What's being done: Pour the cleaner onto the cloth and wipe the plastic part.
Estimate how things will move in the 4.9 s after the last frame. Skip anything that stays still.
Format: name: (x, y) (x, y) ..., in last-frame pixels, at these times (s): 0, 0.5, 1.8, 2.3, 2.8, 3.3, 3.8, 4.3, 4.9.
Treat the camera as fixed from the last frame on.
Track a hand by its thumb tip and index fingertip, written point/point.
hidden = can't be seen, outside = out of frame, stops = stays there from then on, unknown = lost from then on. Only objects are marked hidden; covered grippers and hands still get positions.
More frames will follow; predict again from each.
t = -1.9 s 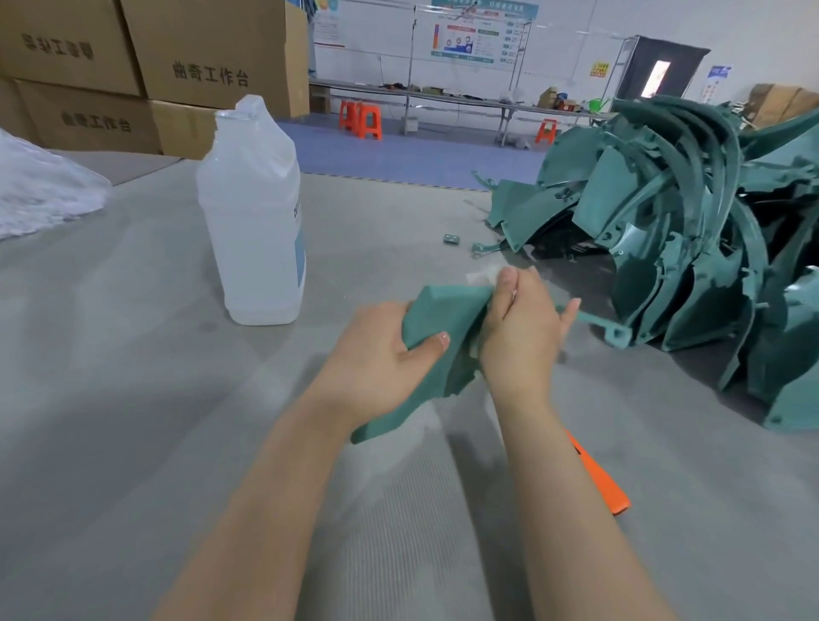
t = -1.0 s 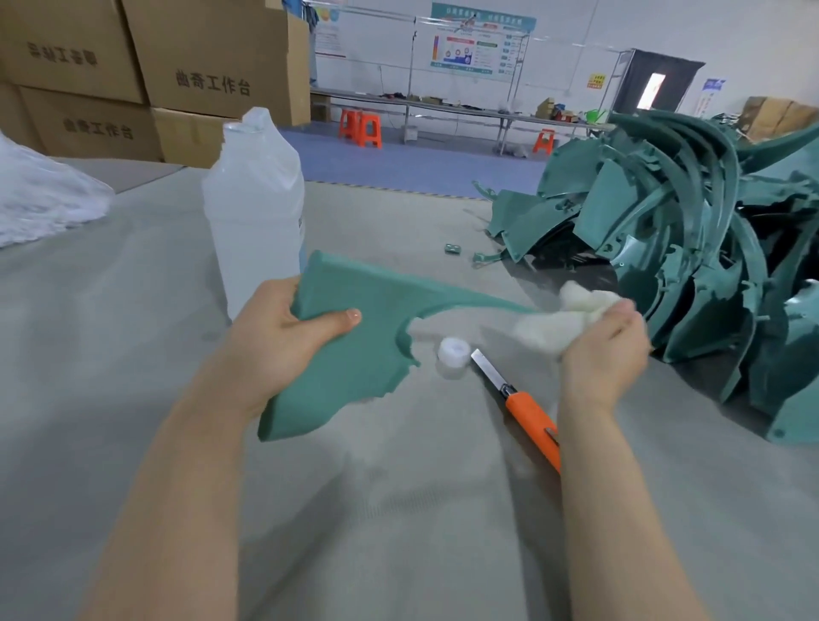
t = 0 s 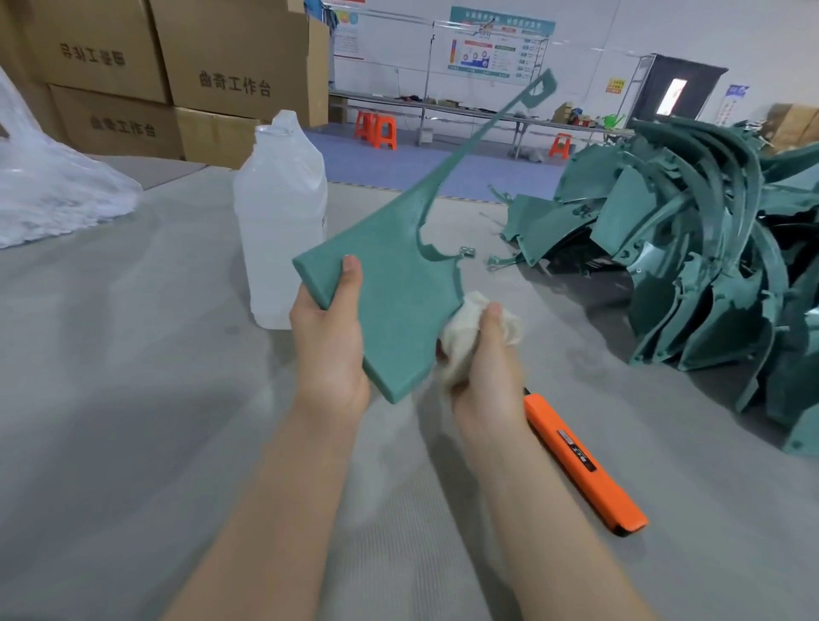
green plastic part with long curved arm: (394, 288) (386, 277) (438, 344) (426, 343) (421, 344) (425, 335) (403, 329) (395, 329) (388, 292)
off-white cloth: (471, 330) (451, 377) (486, 313) (480, 324) (526, 326) (535, 318) (553, 313) (428, 322) (457, 333)
left hand: (351, 256)/(359, 252) (355, 254)/(365, 267) (433, 300)/(428, 324) (429, 301)/(420, 325) (427, 303)/(427, 321) (427, 297)/(431, 309) (400, 285)/(404, 299) (392, 279)/(385, 300) (361, 254)/(363, 276)
right hand: (481, 302)/(453, 308) (430, 367)/(444, 386) (493, 314)/(494, 308) (494, 304)/(499, 309) (532, 311)/(539, 310) (543, 307)/(554, 303) (555, 298)/(567, 296) (427, 337)/(426, 329) (462, 323)/(465, 312)

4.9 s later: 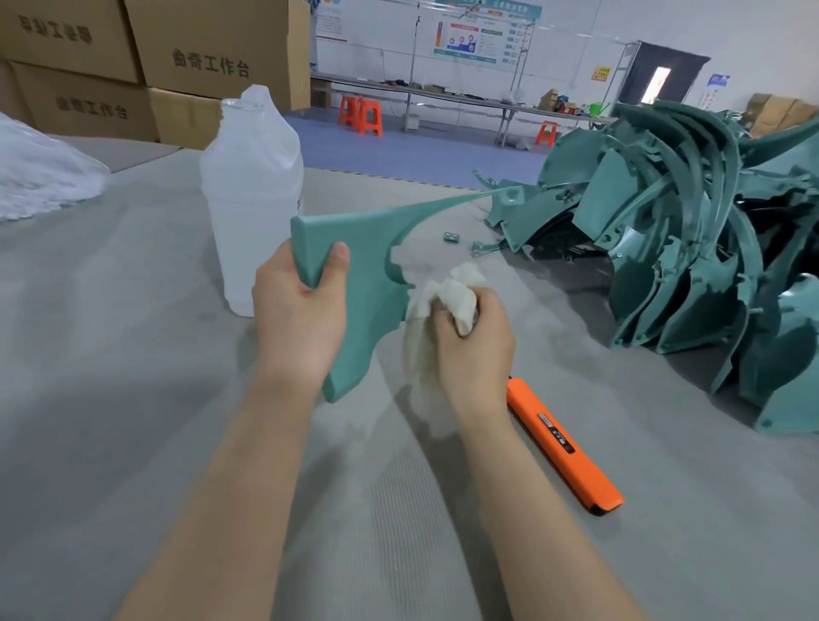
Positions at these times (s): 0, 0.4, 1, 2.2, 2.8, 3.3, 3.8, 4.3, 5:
green plastic part with long curved arm: (365, 275) (372, 271) (379, 265) (371, 271) (361, 262) (405, 305) (369, 270) (404, 302) (375, 289)
off-white cloth: (438, 318) (394, 324) (423, 307) (410, 306) (439, 330) (493, 353) (421, 310) (496, 343) (445, 270)
left hand: (336, 235)/(338, 258) (345, 233)/(354, 251) (347, 239)/(349, 242) (337, 256)/(374, 257) (307, 246)/(338, 235) (348, 251)/(395, 271) (352, 266)/(360, 255) (397, 292)/(403, 276) (373, 289)/(378, 279)
right hand: (443, 308)/(445, 297) (402, 349)/(397, 334) (419, 308)/(424, 299) (411, 321)/(392, 304) (442, 345)/(426, 347) (470, 320)/(472, 299) (421, 299)/(423, 279) (531, 289)/(538, 285) (450, 285)/(448, 257)

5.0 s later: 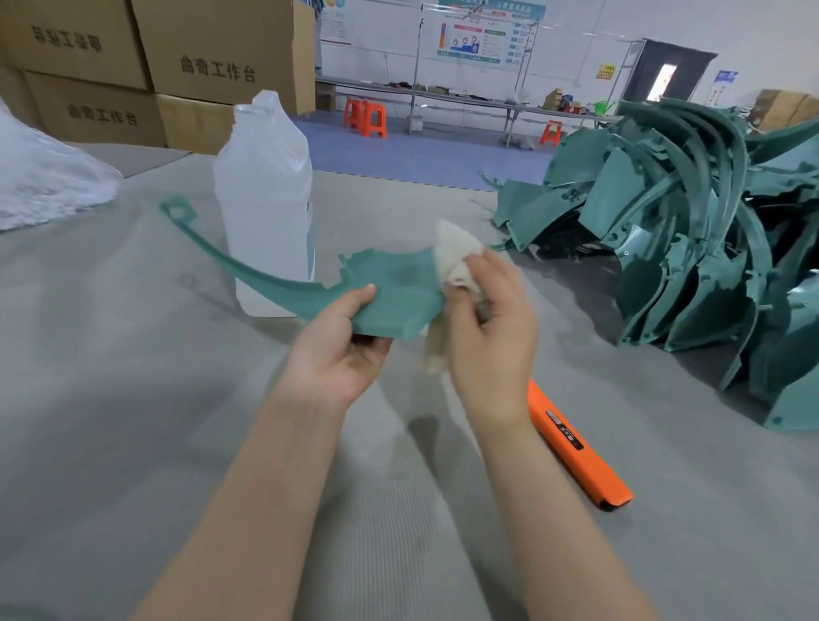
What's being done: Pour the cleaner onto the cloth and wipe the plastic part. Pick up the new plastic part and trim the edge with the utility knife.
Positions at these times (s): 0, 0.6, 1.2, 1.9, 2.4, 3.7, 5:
green plastic part with long curved arm: (384, 288) (389, 298) (361, 268) (436, 351) (426, 335) (236, 163) hidden
off-white cloth: (453, 269) (479, 289) (397, 312) (491, 376) (504, 297) (387, 352) (387, 352)
left hand: (382, 289)/(387, 279) (377, 296)/(384, 284) (354, 235)/(416, 268) (434, 300)/(400, 318) (414, 289)/(439, 304) (239, 254)/(259, 166) outside
right hand: (458, 283)/(456, 256) (481, 285)/(477, 274) (368, 342)/(381, 291) (505, 284)/(469, 311) (515, 274)/(527, 266) (274, 219)/(246, 196) outside

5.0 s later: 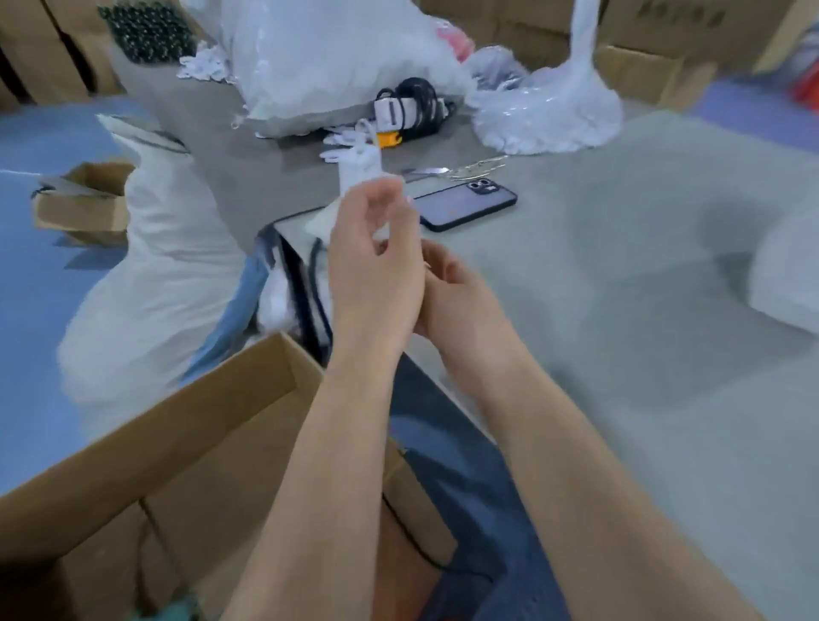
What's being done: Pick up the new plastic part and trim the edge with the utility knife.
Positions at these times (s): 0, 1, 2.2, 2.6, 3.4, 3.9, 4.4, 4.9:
left hand: (402, 193)/(408, 177) outside outside outside outside outside outside outside
right hand: (396, 267)/(379, 259) outside unknown

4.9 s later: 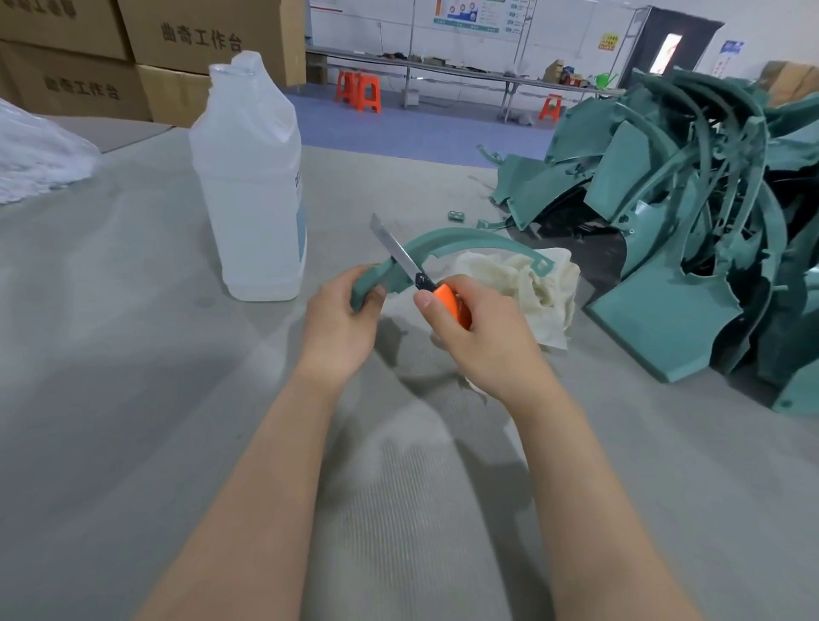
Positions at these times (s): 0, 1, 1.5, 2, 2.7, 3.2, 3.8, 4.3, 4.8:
orange utility knife: (445, 305) (485, 303) (504, 310) (541, 336) (536, 335) (504, 344) (489, 345) (489, 347) (461, 347)
green plastic part with long curved arm: (399, 266) (415, 272) (411, 271) (400, 254) (405, 261) (418, 282) stops
left hand: (377, 281)/(391, 278) (380, 286)/(393, 274) (376, 288)/(391, 277) (370, 276)/(379, 264) (373, 285)/(387, 282) (385, 297)/(401, 291) (388, 298)/(402, 288) stops
right hand: (416, 289)/(430, 309) (455, 285)/(478, 314) (482, 291)/(497, 323) (525, 272)/(530, 288) (547, 286)/(516, 300) (499, 287)/(467, 304) (478, 285)/(457, 311) (476, 287)/(456, 313) (445, 286)/(422, 319)

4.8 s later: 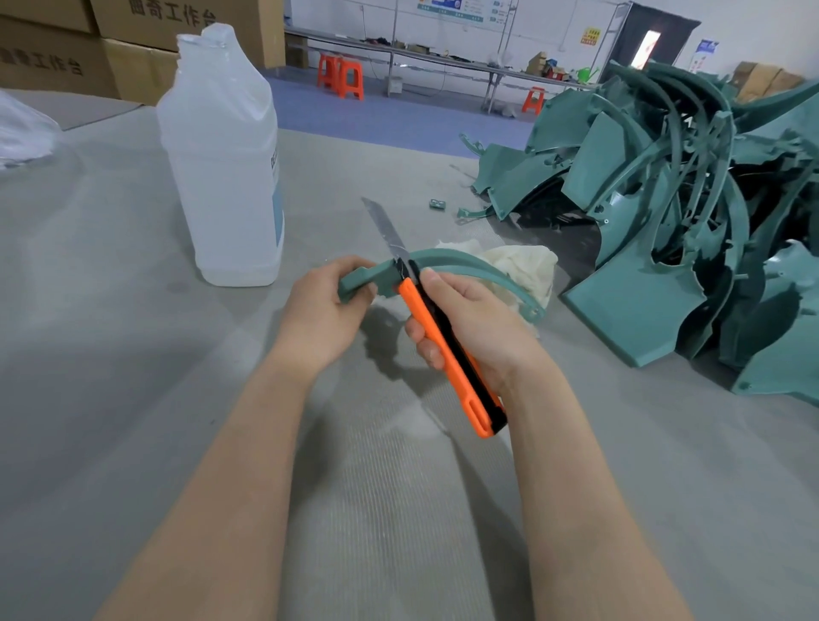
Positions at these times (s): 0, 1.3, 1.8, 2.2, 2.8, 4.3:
orange utility knife: (438, 330) (449, 340) (473, 335) (473, 336) (470, 330) (440, 290)
green plastic part with long curved arm: (394, 271) (395, 274) (400, 269) (399, 267) (393, 261) (381, 241)
left hand: (372, 284)/(383, 275) (373, 284)/(383, 275) (368, 277)/(379, 270) (369, 279)/(378, 272) (363, 275)/(370, 266) (349, 261)/(361, 244)
right hand: (423, 271)/(401, 304) (425, 273)/(413, 312) (462, 273)/(448, 304) (460, 272)/(446, 305) (454, 262)/(440, 297) (416, 275)/(407, 254)

